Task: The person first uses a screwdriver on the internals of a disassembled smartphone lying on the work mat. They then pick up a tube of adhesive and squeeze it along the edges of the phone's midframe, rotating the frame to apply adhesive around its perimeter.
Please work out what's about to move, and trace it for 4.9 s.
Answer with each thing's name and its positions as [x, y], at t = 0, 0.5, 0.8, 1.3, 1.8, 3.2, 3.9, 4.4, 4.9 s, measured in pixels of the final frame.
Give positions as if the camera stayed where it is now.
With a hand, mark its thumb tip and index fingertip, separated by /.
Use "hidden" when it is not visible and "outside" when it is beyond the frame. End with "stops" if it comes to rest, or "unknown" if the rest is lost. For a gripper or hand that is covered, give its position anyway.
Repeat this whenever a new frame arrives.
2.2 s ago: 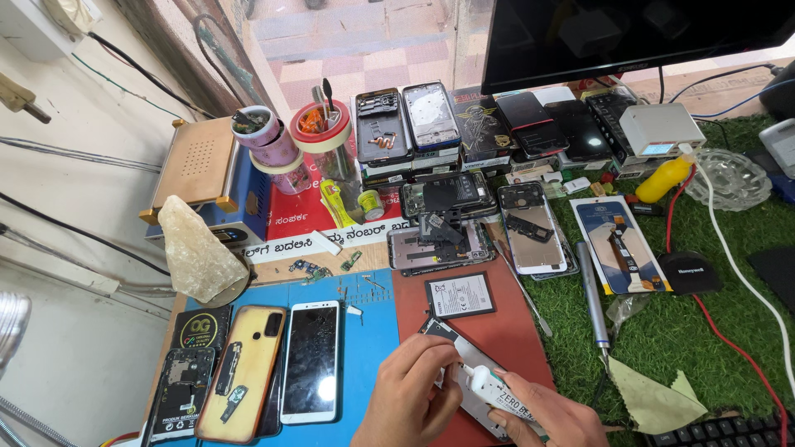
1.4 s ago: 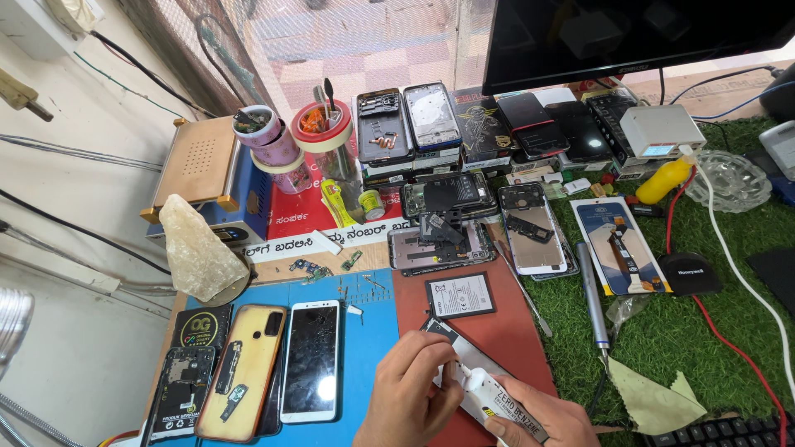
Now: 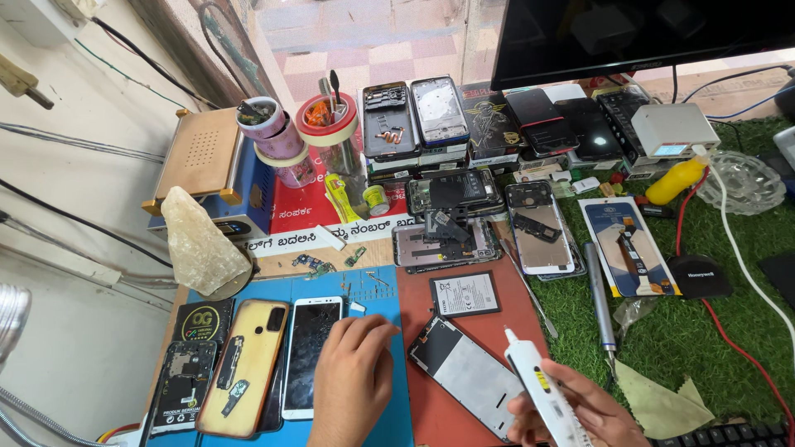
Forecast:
teal and white adhesive tube: [548, 400] [641, 393] [596, 405] [594, 384] [601, 378] [501, 404] [497, 400] stops
grey and black phone midframe: [472, 377] [475, 377] [474, 380] [463, 396] [460, 373] [475, 348] stops
left hand: [385, 353]/[391, 329] [461, 404]/[436, 319] [456, 401]/[431, 308] [427, 376]/[421, 346] [400, 369]/[404, 348] [436, 408]/[406, 325] [428, 397]/[400, 322] stops
right hand: [567, 404]/[546, 359] [620, 409]/[587, 355] [619, 390]/[568, 379] [609, 363]/[563, 372] [641, 363]/[590, 357] [501, 398]/[499, 383] [498, 392]/[499, 378] stops

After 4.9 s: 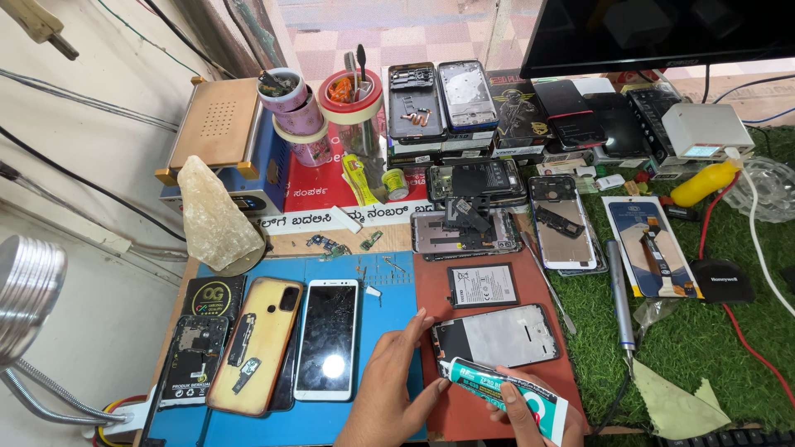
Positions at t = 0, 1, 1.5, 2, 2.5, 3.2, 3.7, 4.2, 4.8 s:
teal and white adhesive tube: [506, 392] [507, 394] [508, 395] [508, 397] [510, 399] [511, 401] [515, 402] [518, 402] [538, 401]
right hand: [508, 383]/[506, 371] [510, 387]/[505, 375] [509, 388]/[505, 376] [512, 389]/[507, 378] [513, 390]/[507, 379] [514, 393]/[508, 382] [516, 394]/[510, 383] [519, 394]/[513, 383] [542, 391]/[533, 380]

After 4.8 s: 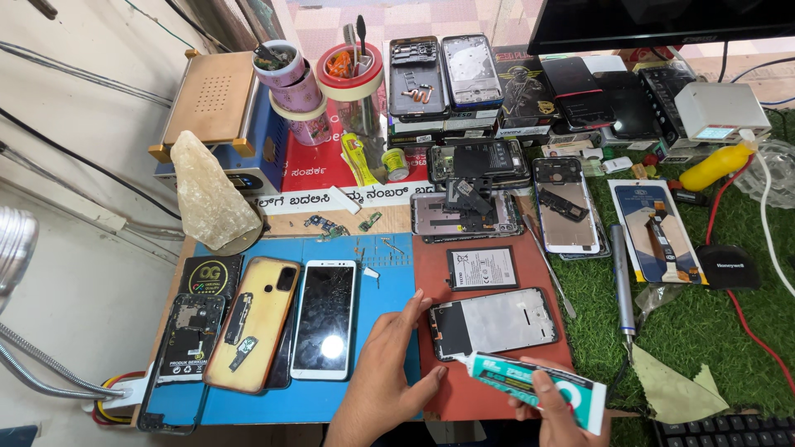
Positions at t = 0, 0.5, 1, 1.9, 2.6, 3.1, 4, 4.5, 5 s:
teal and white adhesive tube: [535, 384] [593, 380] [588, 415] [543, 369] [510, 345] [513, 351] stops
grey and black phone midframe: [493, 324] [493, 324] [495, 325] [491, 311] [482, 296] stops
left hand: [440, 373]/[416, 287] [444, 336]/[430, 277] [453, 341]/[448, 289] [440, 320]/[437, 295] [436, 306]/[432, 285] stops
right hand: [540, 374]/[531, 364] [616, 371]/[587, 360] [600, 399]/[572, 376] [550, 362]/[539, 347] [520, 343]/[505, 345] stops

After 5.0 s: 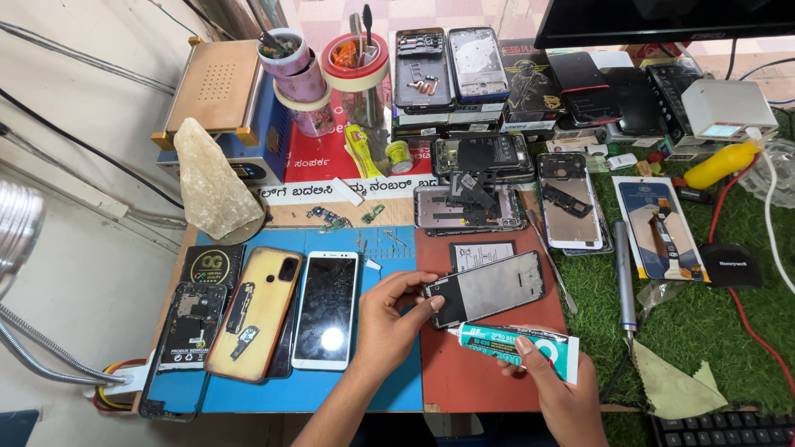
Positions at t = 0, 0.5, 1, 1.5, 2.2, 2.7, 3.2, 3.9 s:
right hand: [524, 342]/[510, 342] [527, 342]/[512, 342] [529, 343]/[513, 344] [530, 342]/[514, 344] [534, 343]/[518, 341] [536, 342]/[521, 339] [538, 342]/[525, 336] [542, 344]/[528, 336]

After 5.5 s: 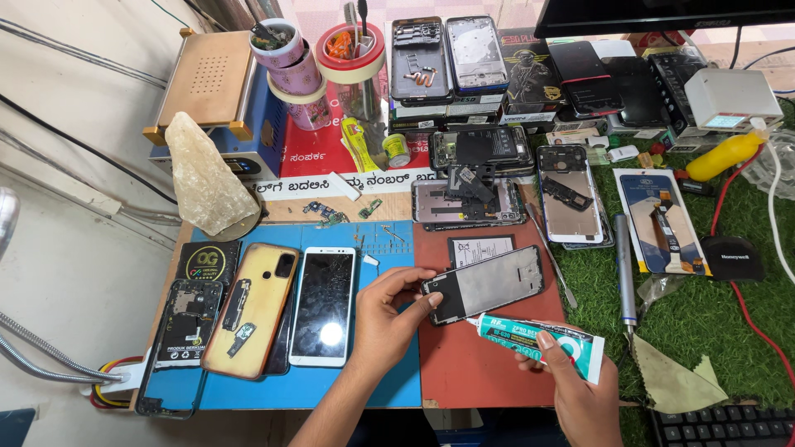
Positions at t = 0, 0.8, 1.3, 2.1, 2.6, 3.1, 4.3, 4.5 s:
teal and white adhesive tube: [539, 341] [533, 342] [545, 341] [545, 341] [551, 342] [551, 341] [558, 341] [564, 340]
right hand: [548, 339]/[533, 333] [541, 339]/[528, 329] [553, 336]/[540, 329] [554, 339]/[538, 330] [559, 337]/[546, 328] [559, 336]/[547, 327] [566, 337]/[553, 329] [570, 337]/[558, 329]

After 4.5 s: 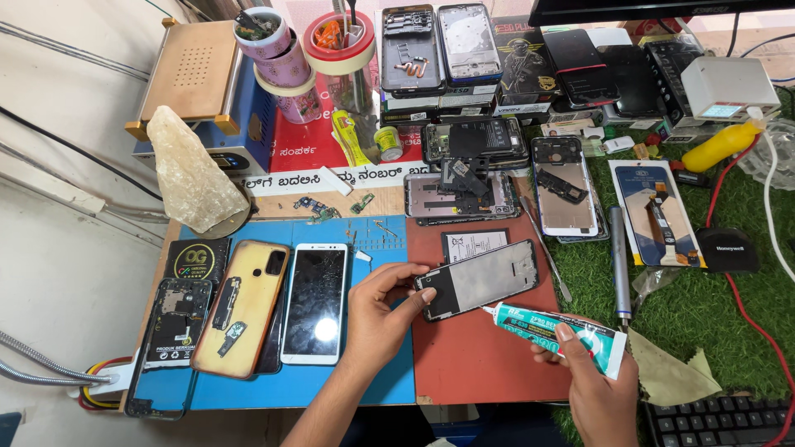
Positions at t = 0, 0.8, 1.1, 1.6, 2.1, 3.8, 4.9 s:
teal and white adhesive tube: [559, 334] [556, 334] [556, 335] [563, 334] [562, 334] [569, 335] [575, 336]
right hand: [565, 331]/[553, 323] [563, 331]/[550, 324] [563, 331]/[551, 324] [570, 330]/[557, 324] [567, 330]/[556, 325] [576, 330]/[565, 324] [580, 332]/[571, 327]

